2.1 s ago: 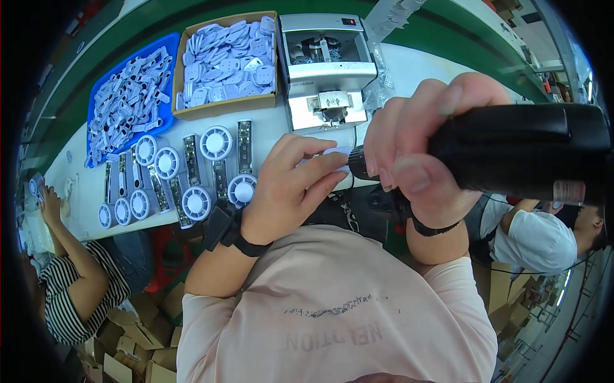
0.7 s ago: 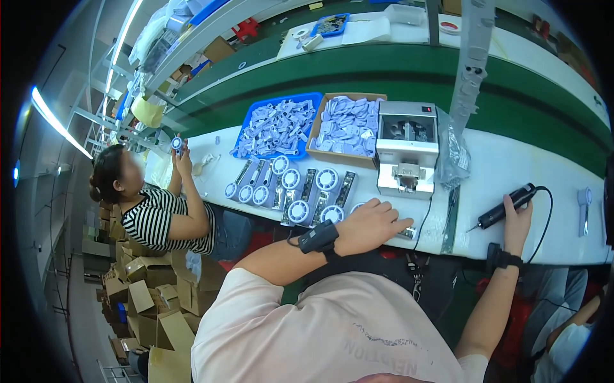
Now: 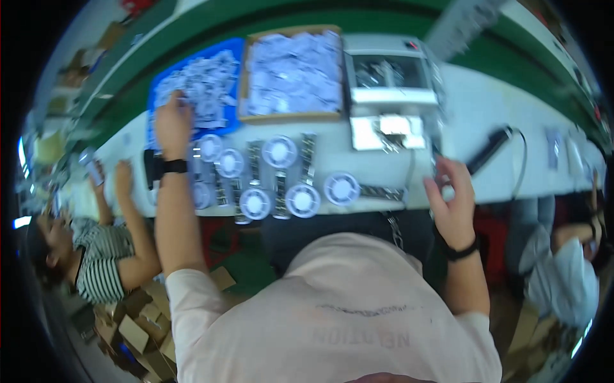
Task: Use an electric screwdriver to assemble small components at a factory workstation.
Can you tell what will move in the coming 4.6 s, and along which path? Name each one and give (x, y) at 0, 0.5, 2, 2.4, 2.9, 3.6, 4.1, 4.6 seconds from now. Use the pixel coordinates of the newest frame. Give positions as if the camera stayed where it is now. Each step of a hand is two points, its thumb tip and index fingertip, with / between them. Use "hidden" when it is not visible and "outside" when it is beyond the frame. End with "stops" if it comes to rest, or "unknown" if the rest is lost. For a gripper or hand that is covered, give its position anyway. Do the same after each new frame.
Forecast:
lavender handheld fan: (365, 191) (364, 190) (372, 189) (374, 188) (375, 188) (376, 185) (367, 187) (372, 185)
lavender handle cover: hidden (180, 90) (381, 189) (381, 186) (382, 187) (386, 181) (379, 186) (380, 185)
left hand: (189, 105)/(184, 92) (186, 94)/(179, 86) (366, 201)/(371, 186) (365, 198)/(369, 186) (363, 198)/(368, 189) (367, 195)/(372, 177) (357, 197)/(366, 177) (362, 195)/(368, 185)
right hand: (432, 180)/(439, 161) (395, 203)/(397, 180) (390, 202)/(390, 192) (388, 199)/(389, 191) (394, 200)/(395, 189) (387, 192)/(389, 180) (389, 198)/(387, 188) (386, 198)/(385, 187)

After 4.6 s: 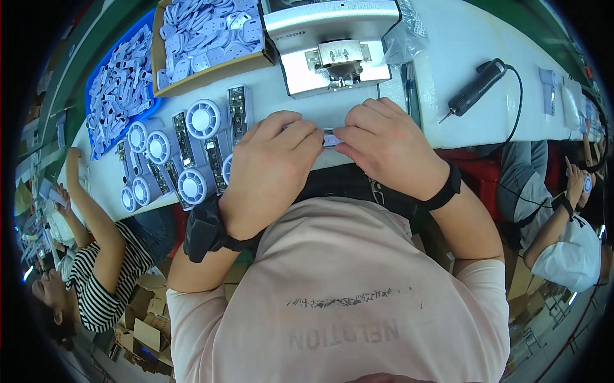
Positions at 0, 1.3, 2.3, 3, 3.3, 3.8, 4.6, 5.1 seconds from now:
lavender handheld fan: (324, 140) (323, 140) (352, 150) (97, 196) (103, 186) (108, 194) stops
lavender handheld fan: (238, 129) (238, 129) (238, 129) (238, 129) (246, 140) (322, 177) (309, 165) (309, 165)
lavender handle cover: (332, 140) (330, 137) (359, 152) (99, 189) (106, 182) (103, 187) stops
lavender handle cover: hidden hidden hidden hidden hidden hidden (256, 174) (317, 154)
left hand: (316, 153)/(321, 139) (311, 156)/(322, 135) (344, 163)/(350, 131) (108, 192)/(103, 190) (111, 178)/(99, 175) (135, 118)/(126, 107) (236, 177)/(241, 158) (302, 167)/(299, 144)
right hand: (349, 151)/(344, 138) (342, 148)/(343, 129) (365, 159)/(363, 133) (276, 188)/(245, 156) (264, 185)/(245, 153) (312, 212)/(312, 179) (336, 159)/(327, 138) (331, 168)/(326, 144)

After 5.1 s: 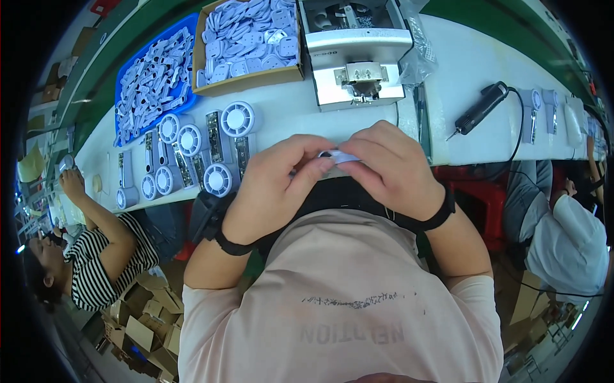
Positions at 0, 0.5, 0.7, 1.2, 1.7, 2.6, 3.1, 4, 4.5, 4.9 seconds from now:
lavender handheld fan: (331, 165) (326, 157) (326, 156) (322, 156) (326, 154) (332, 161) (334, 161) (129, 176) stops
lavender handheld fan: (241, 140) (241, 140) (241, 140) (241, 140) (241, 140) (241, 140) (241, 140) (247, 142) (321, 138) (321, 140)
lavender handle cover: (339, 157) (334, 152) (335, 154) (332, 155) (333, 155) (337, 167) (339, 166) (129, 173) (129, 165) (127, 166)
left hand: (324, 167)/(323, 147) (322, 165)/(325, 145) (322, 168)/(323, 152) (317, 167)/(321, 149) (319, 170)/(323, 156) (330, 178)/(337, 152) (329, 175)/(337, 150) (136, 178)/(126, 174) (137, 162)/(126, 156) (140, 146)/(138, 140)
right hand: (350, 171)/(347, 148) (346, 162)/(342, 150) (353, 163)/(348, 148) (354, 165)/(347, 152) (347, 162)/(349, 148) (352, 171)/(351, 150) (353, 174)/(348, 148) (265, 169)/(253, 148) (334, 169)/(321, 155) (353, 173)/(339, 148)

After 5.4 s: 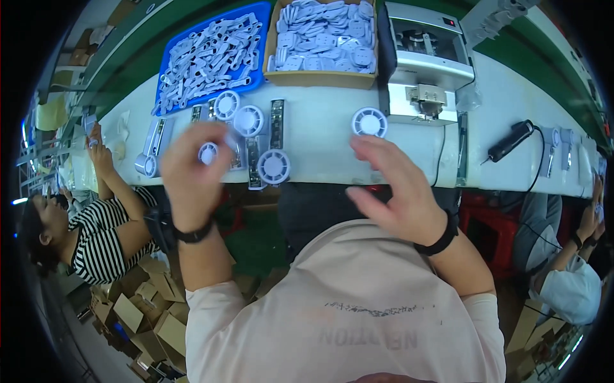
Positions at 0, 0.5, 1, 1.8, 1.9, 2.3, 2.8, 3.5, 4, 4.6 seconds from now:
lavender handheld fan: (372, 142) (381, 146) (381, 160) (384, 159) (384, 158) (383, 161) (381, 173) (390, 178) (256, 152) (162, 144)
lavender handle cover: (230, 144) (429, 173) (392, 161) (396, 160) (396, 160) (393, 163) (389, 179) (394, 180) (262, 145) (163, 139)
left hand: (230, 142)/(228, 129) (359, 148)/(379, 131) (377, 175)/(383, 151) (378, 171)/(388, 155) (379, 171)/(388, 155) (375, 174)/(385, 158) (377, 187)/(384, 163) (388, 192)/(389, 172) (255, 171)/(250, 147) (175, 146)/(164, 134)
right hand: (359, 188)/(352, 157) (417, 188)/(422, 167) (392, 175)/(391, 160) (403, 175)/(403, 160) (403, 175)/(402, 161) (398, 175)/(402, 163) (395, 191)/(394, 170) (401, 194)/(401, 170) (403, 173)/(400, 140) (308, 169)/(271, 159)

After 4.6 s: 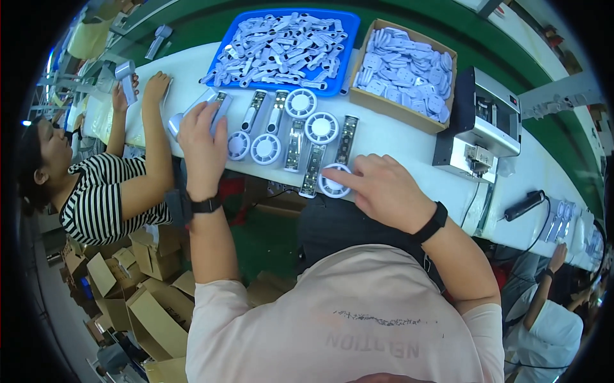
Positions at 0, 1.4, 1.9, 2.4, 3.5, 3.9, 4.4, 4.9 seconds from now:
lavender handheld fan: (211, 114) hidden (198, 124) stops
lavender handheld fan: (341, 160) (445, 201) (441, 203) (433, 202) (434, 201) (431, 212) (422, 213) (243, 95)
lavender handle cover: (213, 109) hidden (198, 114) stops
lavender handle cover: hidden (333, 108) (450, 210) (440, 204) (438, 205) (430, 219) (427, 215) (248, 88)
left hand: (225, 121)/(218, 105) (331, 115)/(339, 102) (416, 213)/(435, 198) (424, 212)/(435, 199) (421, 211)/(432, 205) (419, 221)/(428, 204) (420, 223)/(426, 206) (250, 118)/(241, 94)
right hand: (363, 191)/(335, 171) (457, 224)/(472, 199) (446, 224)/(452, 213) (439, 216)/(445, 206) (439, 216)/(445, 205) (435, 226)/(439, 210) (435, 226)/(439, 206) (422, 210)/(425, 184)

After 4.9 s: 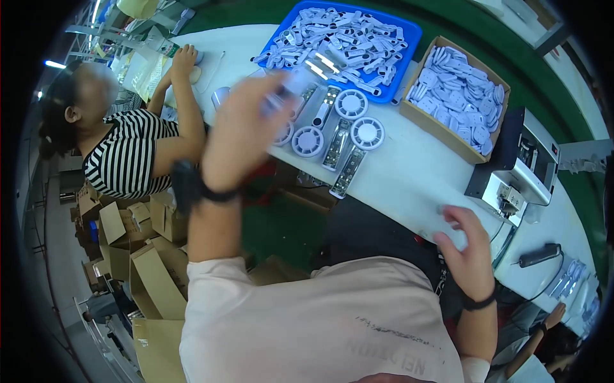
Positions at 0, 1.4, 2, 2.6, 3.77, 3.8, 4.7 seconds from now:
lavender handheld fan: (296, 84) (254, 102) (241, 91) stops
lavender handheld fan: (357, 153) (391, 150) (429, 199) (429, 197) (427, 208) (426, 208) (416, 214)
lavender handle cover: (302, 78) (254, 94) (241, 83) stops
lavender handle cover: hidden hidden hidden (366, 60) (435, 214) (434, 215) (423, 222)
left hand: (299, 107)/(293, 82) (257, 119)/(248, 98) (258, 99)/(245, 80) (362, 69)/(369, 68) (420, 220)/(437, 205) (419, 218)/(435, 205) (414, 224)/(431, 209)
right hand: (445, 235)/(453, 211) (397, 180)/(410, 153) (439, 227)/(447, 204) (462, 257)/(482, 238) (440, 226)/(444, 215) (439, 227)/(444, 215) (426, 238)/(435, 221)

